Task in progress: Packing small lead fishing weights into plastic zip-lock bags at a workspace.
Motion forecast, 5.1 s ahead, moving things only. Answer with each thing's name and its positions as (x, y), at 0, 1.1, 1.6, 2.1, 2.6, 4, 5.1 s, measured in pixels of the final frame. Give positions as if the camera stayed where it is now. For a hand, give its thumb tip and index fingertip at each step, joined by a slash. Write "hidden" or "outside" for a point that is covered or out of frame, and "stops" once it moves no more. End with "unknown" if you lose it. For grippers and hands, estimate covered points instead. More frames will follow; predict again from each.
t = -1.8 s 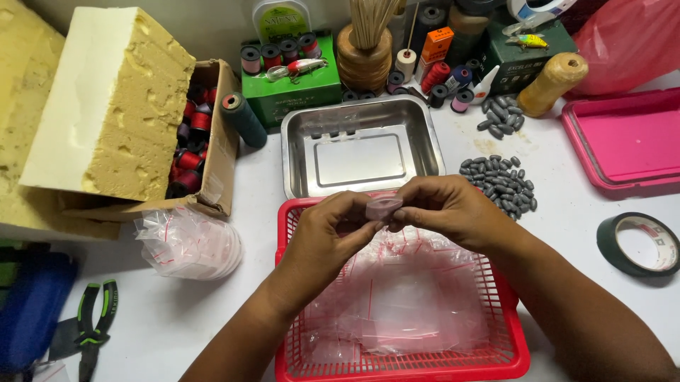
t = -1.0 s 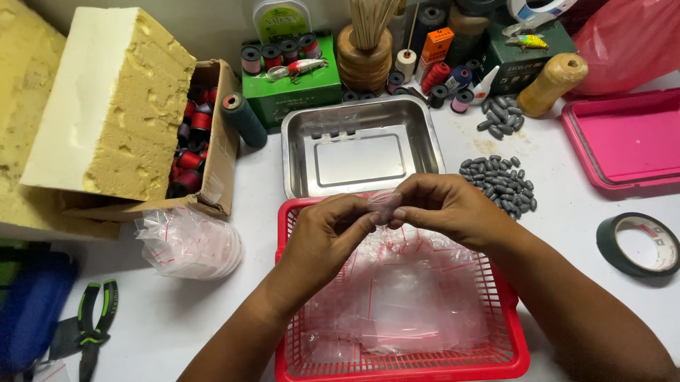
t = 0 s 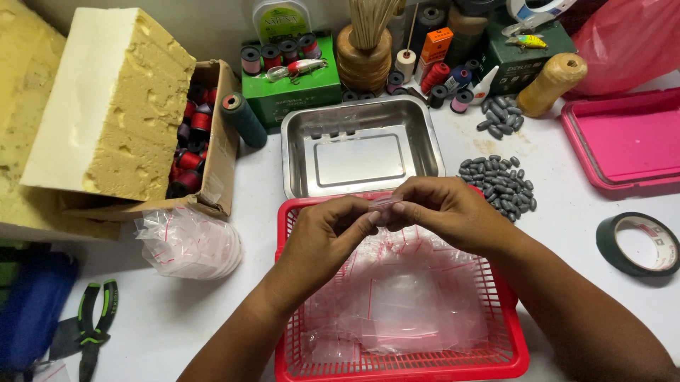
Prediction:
small clear zip-lock bag with a lead weight: (384, 210) (384, 214) (384, 218) (384, 219) (384, 219) (388, 224) (384, 219)
left hand: (380, 214)/(388, 209) (376, 209)/(389, 213) (376, 212)/(389, 218) (376, 211)/(386, 219) (380, 212)/(392, 219) (385, 235)/(385, 211) (382, 214)/(392, 220)
right hand: (392, 207)/(384, 209) (397, 203)/(383, 209) (394, 212)/(382, 216) (395, 213)/(380, 218) (395, 213)/(382, 217) (390, 231)/(379, 212) (395, 214)/(382, 216)

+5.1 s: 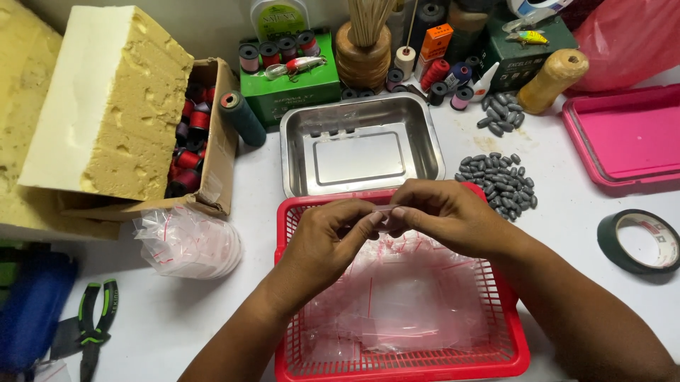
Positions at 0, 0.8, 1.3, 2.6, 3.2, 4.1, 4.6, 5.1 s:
small clear zip-lock bag with a lead weight: (384, 218) (377, 200) (386, 208) (382, 219) (383, 217) (383, 220) (382, 219) (382, 214)
left hand: (382, 213)/(392, 219) (361, 197)/(374, 203) (380, 217)/(397, 200) (384, 217)/(388, 215) (382, 209)/(388, 213) (381, 213)/(383, 216) (381, 217)/(387, 213) (377, 211)/(381, 209)
right hand: (394, 212)/(382, 214) (399, 203)/(390, 192) (391, 210)/(381, 201) (384, 221)/(374, 213) (389, 214)/(381, 214) (389, 217)/(385, 217) (387, 216)/(384, 216) (396, 207)/(391, 209)

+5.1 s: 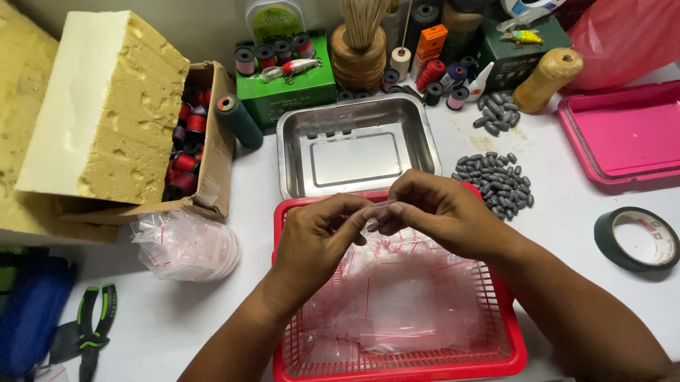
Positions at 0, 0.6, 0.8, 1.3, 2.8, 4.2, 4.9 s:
right hand: (391, 207)/(386, 209) (394, 197)/(385, 199) (396, 197)/(386, 197) (391, 207)/(383, 203) (395, 193)/(382, 197) (384, 214)/(376, 205) (381, 225)/(373, 213)

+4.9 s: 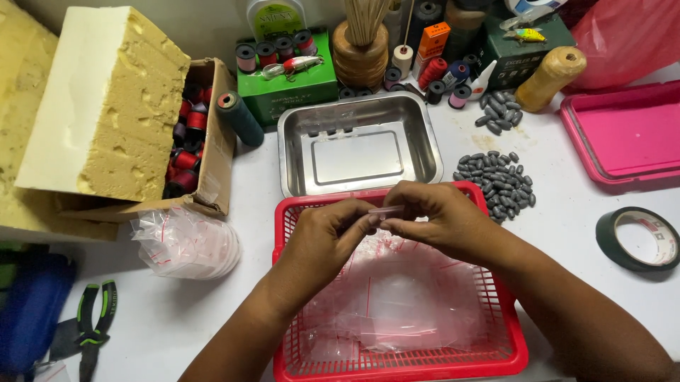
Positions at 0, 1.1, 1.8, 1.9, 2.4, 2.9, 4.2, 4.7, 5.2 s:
small clear zip-lock bag with a lead weight: (385, 218) (384, 232) (384, 239) (385, 240) (378, 241) (385, 243) (387, 240) (380, 222) (372, 218)
left hand: (375, 218)/(385, 216) (384, 219)/(390, 224) (385, 226)/(391, 233) (390, 231)/(396, 238) (394, 238)/(386, 238) (384, 224)/(395, 236) (381, 224)/(397, 229) (377, 218)/(372, 196) (388, 229)/(387, 196)
right hand: (383, 224)/(375, 211) (393, 218)/(382, 240) (386, 237)/(387, 249) (385, 240)/(392, 253) (389, 236)/(390, 259) (394, 231)/(393, 256) (395, 228)/(393, 252) (382, 218)/(388, 228) (389, 215)/(374, 217)

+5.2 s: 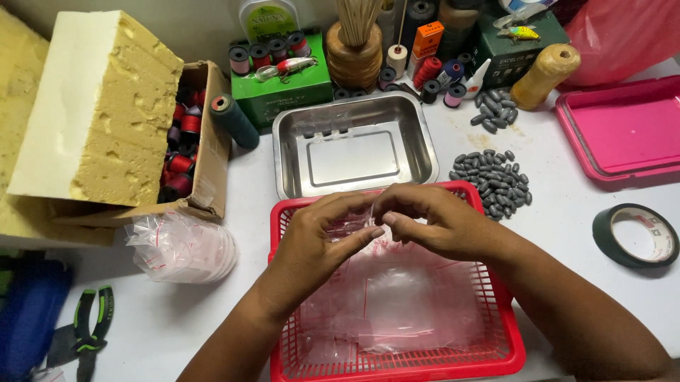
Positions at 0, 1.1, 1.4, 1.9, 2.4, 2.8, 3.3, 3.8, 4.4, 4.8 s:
small clear zip-lock bag with a lead weight: (368, 220) (368, 227) (371, 228) (374, 231) (373, 229) (385, 229) (381, 227) (378, 233) (377, 231) (375, 226)
left hand: (383, 231)/(382, 197) (371, 215)/(382, 215) (373, 220)/(382, 219) (371, 219)/(382, 222) (372, 220)/(383, 220) (375, 223)/(383, 224) (375, 219)/(383, 220) (370, 218)/(381, 219) (375, 220)/(383, 222) (372, 215)/(383, 219)
right hand: (384, 216)/(369, 218) (385, 221)/(367, 227) (377, 230)/(379, 233) (384, 225)/(375, 237) (378, 234)/(382, 238) (379, 222)/(376, 234) (380, 225)/(377, 232) (384, 224)/(373, 240) (379, 223)/(375, 236) (382, 220)/(375, 230)

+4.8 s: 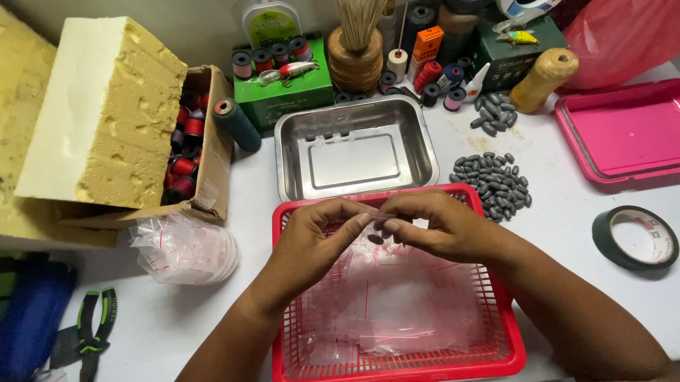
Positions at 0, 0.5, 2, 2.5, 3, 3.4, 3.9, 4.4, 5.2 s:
small clear zip-lock bag with a lead weight: (376, 228) (371, 240) (375, 234) (377, 233) (381, 222) (381, 233) (399, 197) (380, 214) (404, 234)
left hand: (373, 217)/(383, 220) (383, 240)/(374, 237) (377, 235)/(376, 232) (374, 233)/(380, 228) (379, 245)/(380, 227) (382, 249)/(381, 227) (378, 249)/(370, 205) (343, 204)/(357, 194) (349, 207)/(359, 198)
right hand: (382, 222)/(375, 232) (381, 235)/(370, 244) (387, 225)/(374, 236) (378, 235)/(378, 237) (398, 212)/(381, 226) (379, 228)/(402, 237) (393, 189)/(400, 202) (385, 208)/(384, 220) (392, 210)/(400, 231)

